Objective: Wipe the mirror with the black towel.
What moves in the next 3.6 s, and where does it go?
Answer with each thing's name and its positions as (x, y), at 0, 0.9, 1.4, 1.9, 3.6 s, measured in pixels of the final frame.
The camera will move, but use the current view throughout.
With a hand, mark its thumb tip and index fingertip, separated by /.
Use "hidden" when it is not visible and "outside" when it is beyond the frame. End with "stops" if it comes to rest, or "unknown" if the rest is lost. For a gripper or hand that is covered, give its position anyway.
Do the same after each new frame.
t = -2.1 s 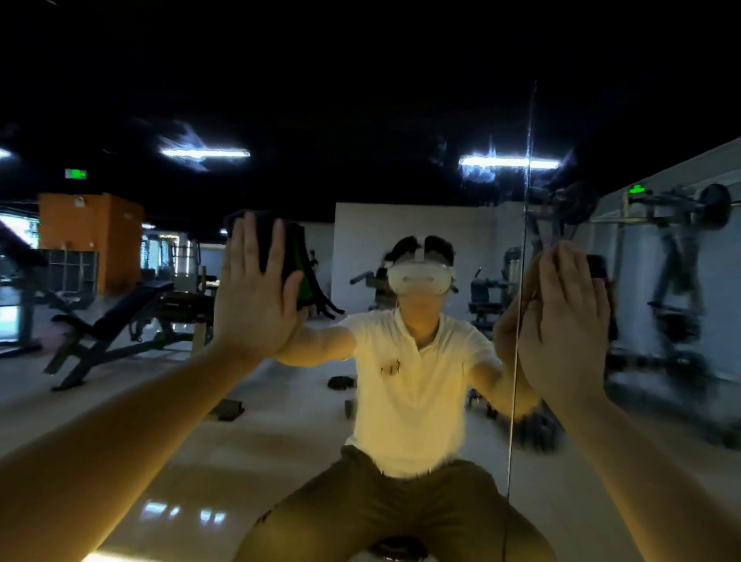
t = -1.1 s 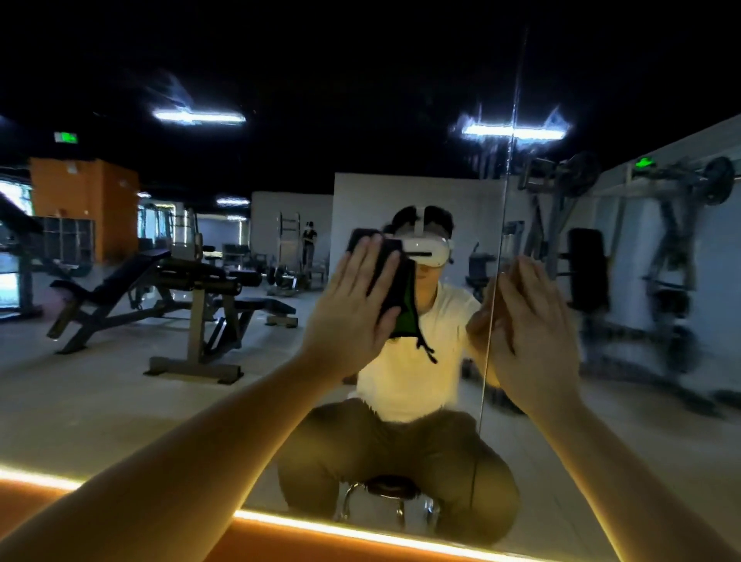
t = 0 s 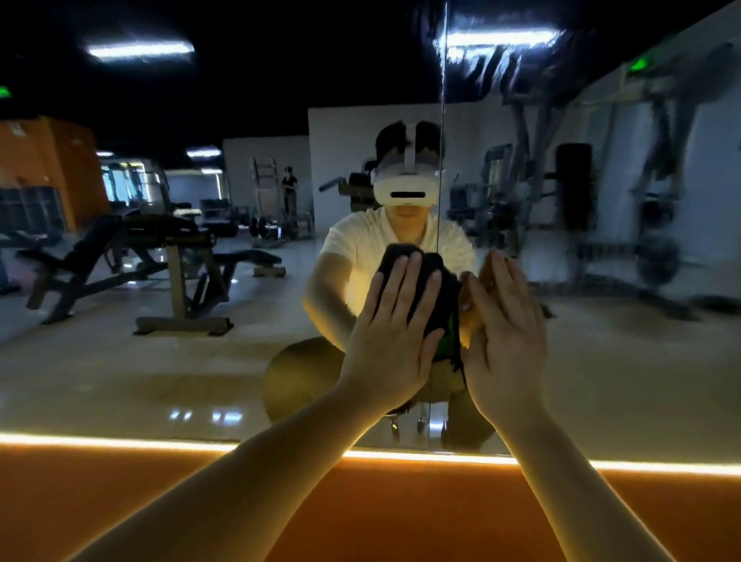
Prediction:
black towel with green trim: (419, 304) (314, 283) (301, 302) (380, 363) (288, 431)
left hand: (436, 321)/(430, 267) (334, 296)/(311, 243) (337, 315)/(281, 283) (383, 390)/(374, 339) (278, 459)/(301, 418)
right hand: (479, 316)/(475, 274) (455, 330)/(466, 282) (447, 340)/(455, 292) (456, 338)/(456, 296) (453, 373)/(461, 321)

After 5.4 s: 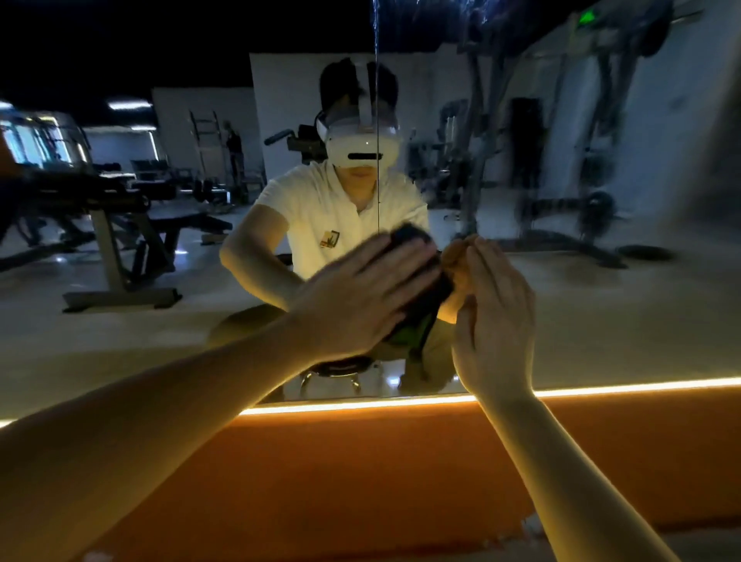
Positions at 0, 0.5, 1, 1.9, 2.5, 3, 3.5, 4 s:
black towel with green trim: (415, 282) (414, 209) (397, 97) (403, 40) (23, 20) outside outside outside
left hand: (410, 304)/(434, 253) (414, 233)/(435, 163) (397, 131)/(415, 43) (406, 74)/outside (55, 31)/outside outside outside outside
right hand: (474, 281)/(477, 247) (484, 276)/(472, 246) (483, 228)/(472, 196) (496, 62)/(498, 32) (408, 96)/(430, 15) (448, 76)/(446, 30) (555, 19)/outside (620, 35)/outside

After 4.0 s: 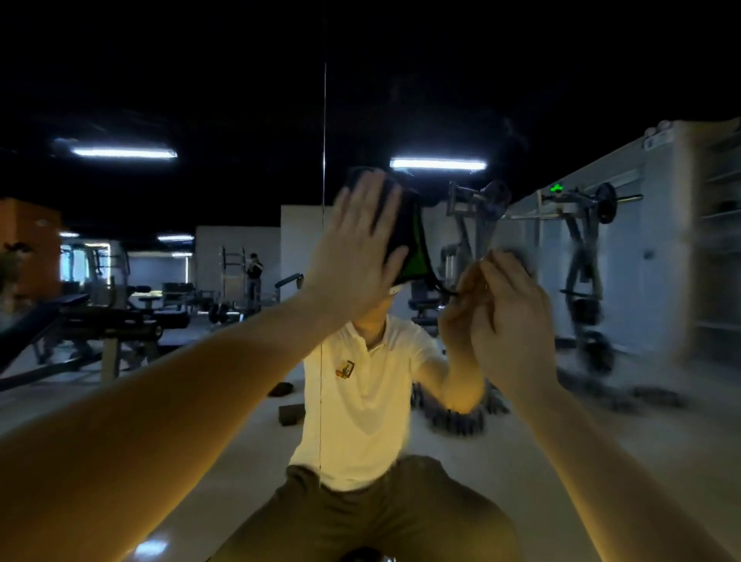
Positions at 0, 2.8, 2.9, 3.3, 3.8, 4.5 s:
black towel with green trim: (388, 227) (380, 544) (395, 536) (526, 527) (447, 485) (424, 470)
left hand: (407, 245)/(392, 186) outside/(416, 519) outside/(418, 515) outside/(537, 501) (447, 508)/(442, 440) (416, 479)/(393, 443)

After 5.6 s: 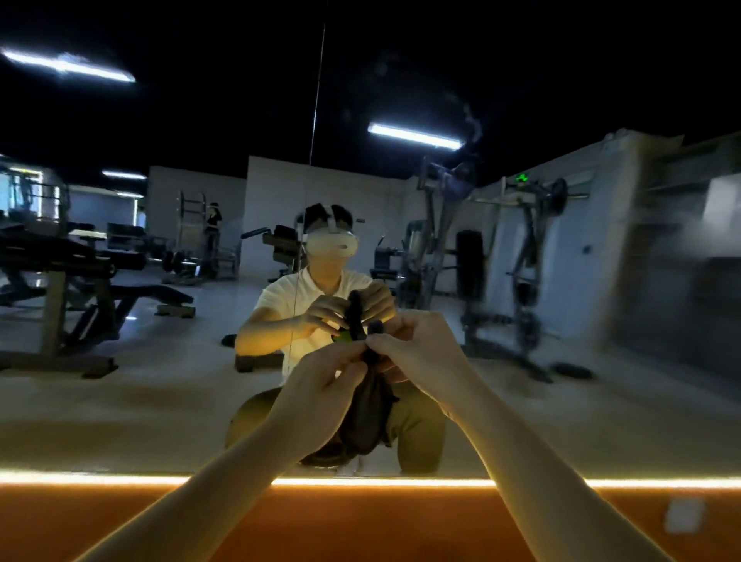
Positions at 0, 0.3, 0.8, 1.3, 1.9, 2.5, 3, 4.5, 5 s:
black towel with green trim: (365, 388) (404, 358) (414, 228) (424, 206) (525, 215) (439, 230) (506, 289) (500, 370) (379, 382)
left hand: (364, 359)/(385, 355) (386, 314)/(382, 312) (415, 188)/(408, 177) (427, 205)/(425, 172) (545, 223)/(546, 180) (461, 232)/(444, 188) (530, 292)/(518, 253) (514, 377)/(509, 337) (386, 379)/(351, 358)
right hand: (370, 337)/(373, 341) (409, 308)/(402, 302) (438, 200)/(437, 193) (508, 254)/(508, 219) (584, 245)/(571, 216) (547, 273)/(540, 247) (569, 335)/(566, 304) (563, 372)/(551, 342) (522, 389)/(513, 356)

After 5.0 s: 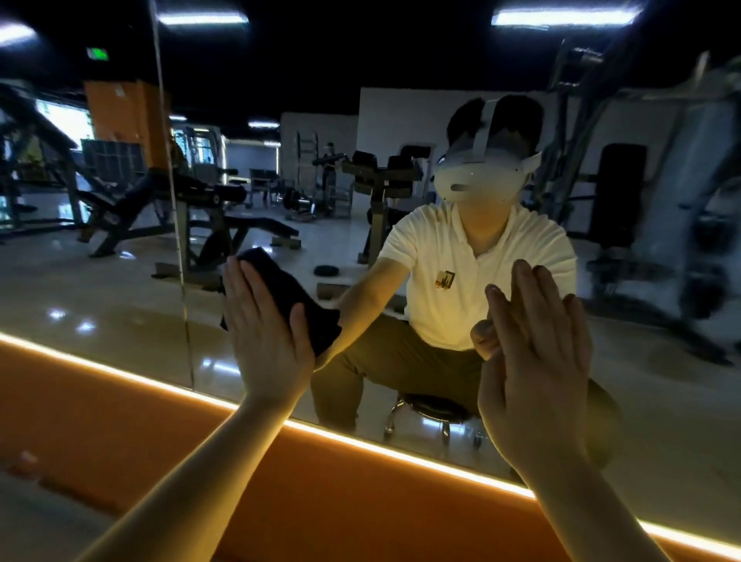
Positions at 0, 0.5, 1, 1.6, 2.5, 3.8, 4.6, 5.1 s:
black towel with green trim: (281, 304) (453, 358) (320, 351) (447, 414) (502, 469) (348, 445) (341, 429) (386, 394)
left hand: (289, 300)/(240, 266) (486, 370)/(457, 312) (344, 362)/(314, 305) (472, 440)/(478, 384) (504, 488)/(504, 463) (345, 448)/(346, 439) (346, 436)/(351, 399) (385, 422)/(396, 376)
right hand: (501, 346)/(499, 291) (565, 360)/(555, 302) (518, 370)/(514, 314) (569, 386)/(564, 324) (593, 411)/(573, 367) (510, 383)/(493, 364) (450, 396)/(438, 377) (611, 413)/(594, 367)

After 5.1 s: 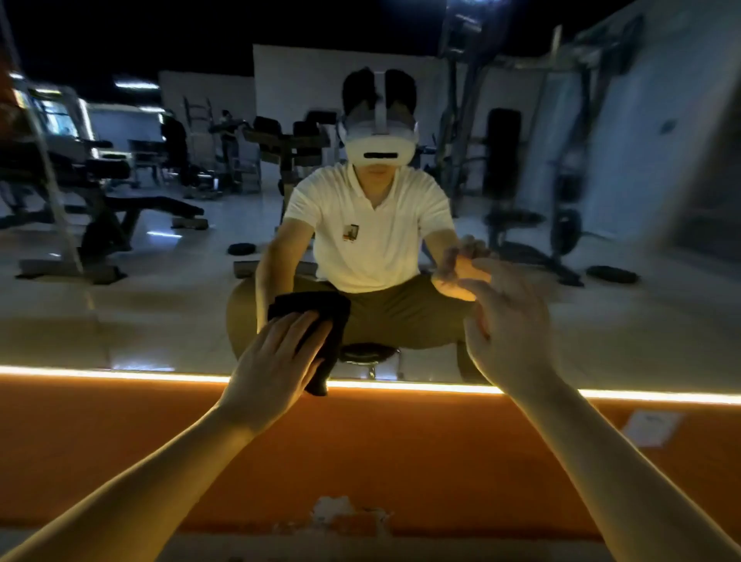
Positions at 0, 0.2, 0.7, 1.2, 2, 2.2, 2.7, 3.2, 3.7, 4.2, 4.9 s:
black towel with green trim: (313, 334) (409, 343) (555, 350) (384, 298) (543, 276) (456, 239) (543, 184) (463, 160) (507, 98) (568, 80) outside
left hand: (315, 358)/(319, 317) (417, 360)/(421, 315) (561, 368)/(575, 316) (400, 316)/(388, 260) (564, 292)/(582, 236) (481, 253)/(470, 192) (579, 200)/(569, 130) (483, 180)/(484, 103) (538, 116)/(526, 24) (586, 116)/(609, 17) outside
right hand: (478, 309)/(466, 279) (560, 301)/(549, 272) (648, 296)/(647, 260) (581, 282)/(617, 232) (644, 267)/(631, 225) (612, 256)/(610, 212) (642, 244)/(619, 208) (640, 198)/(633, 164) (686, 131)/(685, 79) outside/(712, 47) outside

